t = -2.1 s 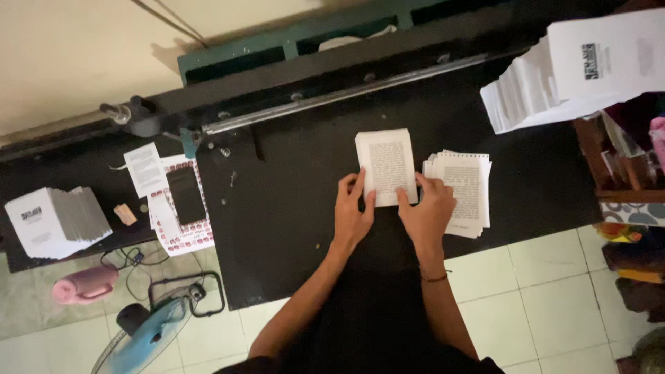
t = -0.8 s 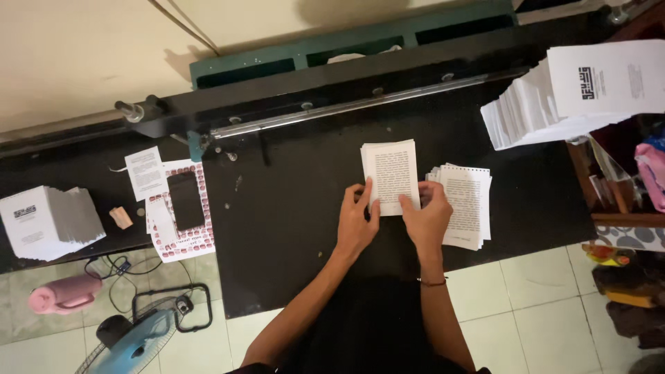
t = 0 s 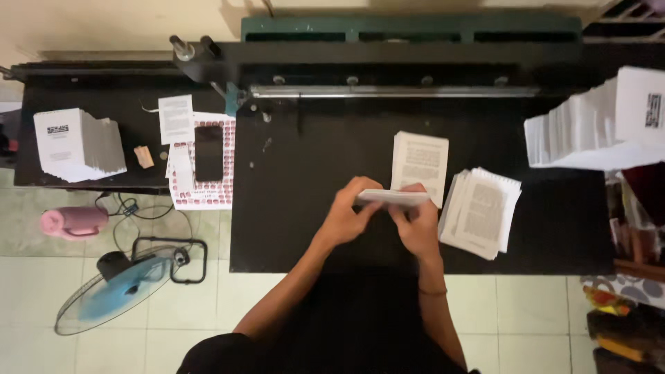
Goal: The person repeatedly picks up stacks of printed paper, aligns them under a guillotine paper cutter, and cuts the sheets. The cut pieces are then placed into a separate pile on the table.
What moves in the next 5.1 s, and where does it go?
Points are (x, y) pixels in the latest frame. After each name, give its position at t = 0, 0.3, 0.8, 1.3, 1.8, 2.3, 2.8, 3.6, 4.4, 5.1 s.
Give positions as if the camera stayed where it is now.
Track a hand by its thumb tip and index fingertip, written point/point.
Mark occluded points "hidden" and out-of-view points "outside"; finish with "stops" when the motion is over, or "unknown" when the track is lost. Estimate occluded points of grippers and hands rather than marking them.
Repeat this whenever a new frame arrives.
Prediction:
batch of printed sheets: (395, 196) (382, 202) (384, 204) (367, 191) (346, 154) (324, 128) (320, 117) stops
left hand: (382, 204)/(382, 191) (379, 206)/(376, 192) (388, 211)/(382, 192) (365, 199)/(360, 187) (340, 172)/(342, 164) (316, 152)/(294, 133) (309, 149)/(309, 141) (310, 142)/(309, 140) stops
right hand: (390, 205)/(397, 197) (384, 207)/(391, 202) (382, 208)/(383, 203) (371, 200)/(369, 198) (355, 168)/(355, 170) (335, 146)/(349, 128) (334, 135)/(348, 116) stops

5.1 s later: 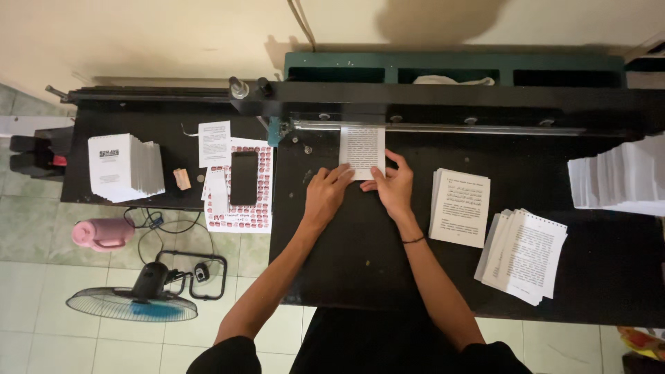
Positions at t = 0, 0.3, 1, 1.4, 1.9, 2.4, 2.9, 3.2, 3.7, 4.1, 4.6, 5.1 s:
batch of printed sheets: (363, 151) (362, 152) (363, 151) (362, 150) (361, 150) (363, 151) (362, 151) (362, 151) (366, 180) (396, 191) (578, 264) (546, 257)
left hand: (350, 178)/(352, 174) (352, 180)/(353, 165) (353, 178)/(353, 172) (347, 177)/(349, 175) (347, 177)/(346, 173) (349, 178)/(347, 172) (348, 178)/(346, 173) (351, 181)/(345, 171) (363, 198)/(353, 187) (395, 206)/(385, 193) (391, 222)/(389, 214) (442, 230)/(439, 201)
right hand: (375, 168)/(388, 150) (375, 169)/(387, 152) (375, 169)/(388, 149) (375, 169)/(388, 150) (374, 169)/(385, 151) (375, 169)/(388, 149) (375, 168)/(388, 149) (376, 169)/(387, 152) (380, 206)/(385, 194) (400, 211)/(401, 201) (556, 282)/(573, 262) (483, 231)/(494, 217)

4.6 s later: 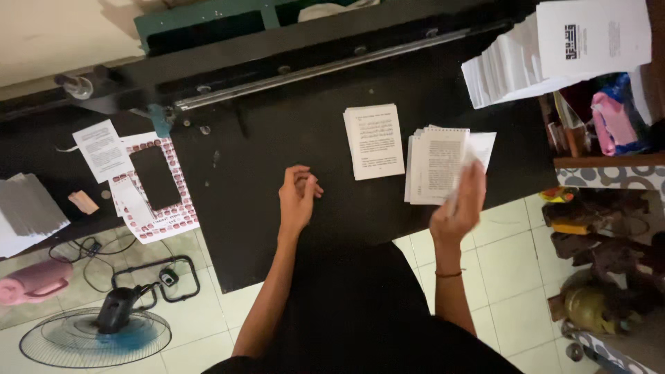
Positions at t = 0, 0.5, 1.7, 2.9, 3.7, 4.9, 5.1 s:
batch of printed sheets: (471, 166) (445, 165) stops
batch of printed sheets: (375, 141) (375, 140) (385, 141) (333, 177) (320, 181) stops
left hand: (310, 178)/(306, 170) (357, 170)/(347, 144) (364, 169)/(342, 137) (332, 179)/(323, 168) (315, 190)/(302, 182) (322, 193)/(305, 195) (315, 186)/(302, 190)
right hand: (456, 188)/(466, 166) (393, 159)/(399, 144) (381, 156)/(391, 147) (382, 150)/(404, 135) (333, 190)/(333, 177) (324, 186)/(324, 182) (321, 183)/(321, 180)

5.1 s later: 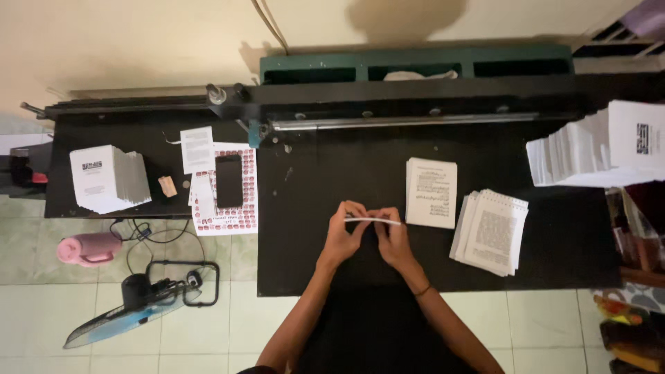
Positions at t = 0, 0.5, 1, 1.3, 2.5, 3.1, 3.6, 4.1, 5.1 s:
batch of printed sheets: (373, 220) (344, 172) (340, 151) (338, 151) (338, 149) (338, 149) (340, 149) (340, 150) (341, 172)
left hand: (372, 219)/(361, 219) (339, 180)/(329, 176) (329, 180)/(333, 174) (330, 176)/(330, 174) (325, 174)/(327, 173) (330, 175)/(330, 173) (333, 174)/(331, 173) (332, 176)/(331, 172) (341, 186)/(331, 181)
right hand: (376, 220)/(377, 217) (357, 188)/(368, 165) (351, 165)/(361, 149) (349, 164)/(358, 147) (350, 167)/(360, 145) (352, 167)/(363, 145) (353, 166)/(363, 145) (353, 167)/(362, 146) (358, 194)/(362, 182)

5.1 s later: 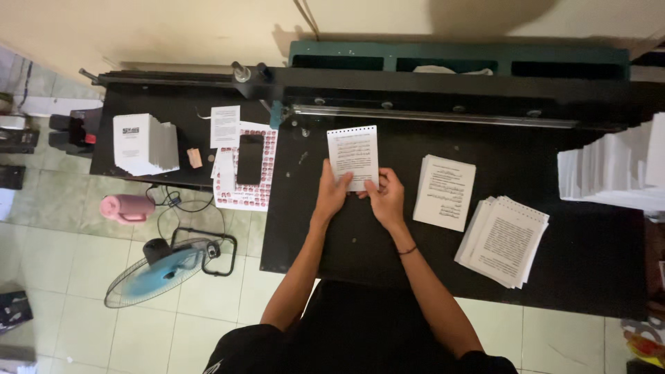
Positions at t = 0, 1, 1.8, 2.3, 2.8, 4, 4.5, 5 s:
batch of printed sheets: (353, 158) (401, 170) (512, 239) stops
left hand: (351, 171)/(341, 165) (351, 175)/(350, 167) (363, 178)/(363, 177) (432, 205)/(427, 180) (433, 206)/(428, 181) (432, 206)/(427, 181) (432, 206)/(427, 180) (427, 206)/(402, 172)
right hand: (367, 181)/(373, 170) (416, 189)/(428, 183) (466, 244)/(497, 228) (454, 207)/(478, 194) (453, 209)/(477, 197) (445, 207)/(472, 197) (443, 209)/(472, 199) (435, 211)/(450, 197)

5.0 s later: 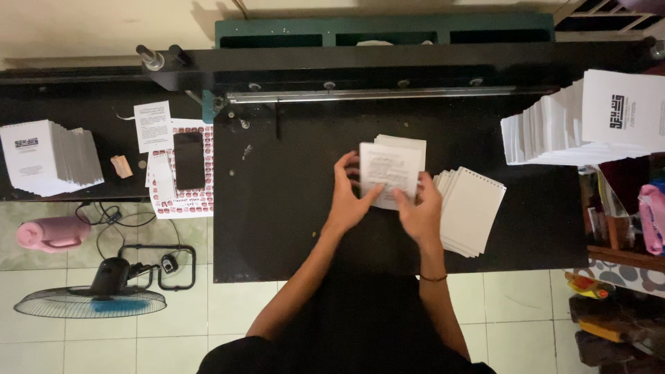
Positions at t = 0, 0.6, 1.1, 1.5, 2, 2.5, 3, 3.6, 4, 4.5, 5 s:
batch of printed sheets: (391, 173) (354, 204) (336, 183) (315, 146) (295, 123) (294, 120) (297, 121) stops
left hand: (382, 188)/(353, 154) (353, 208)/(345, 202) (332, 184)/(324, 179) (315, 168)/(305, 149) (287, 158)/(280, 140) (287, 149)/(289, 147) stops
right hand: (390, 191)/(403, 175) (355, 209)/(362, 205) (342, 185)/(344, 181) (329, 170)/(337, 150) (309, 142)/(323, 122) (310, 135)/(323, 118) (308, 138)/(322, 118) (317, 138)/(325, 119) stops

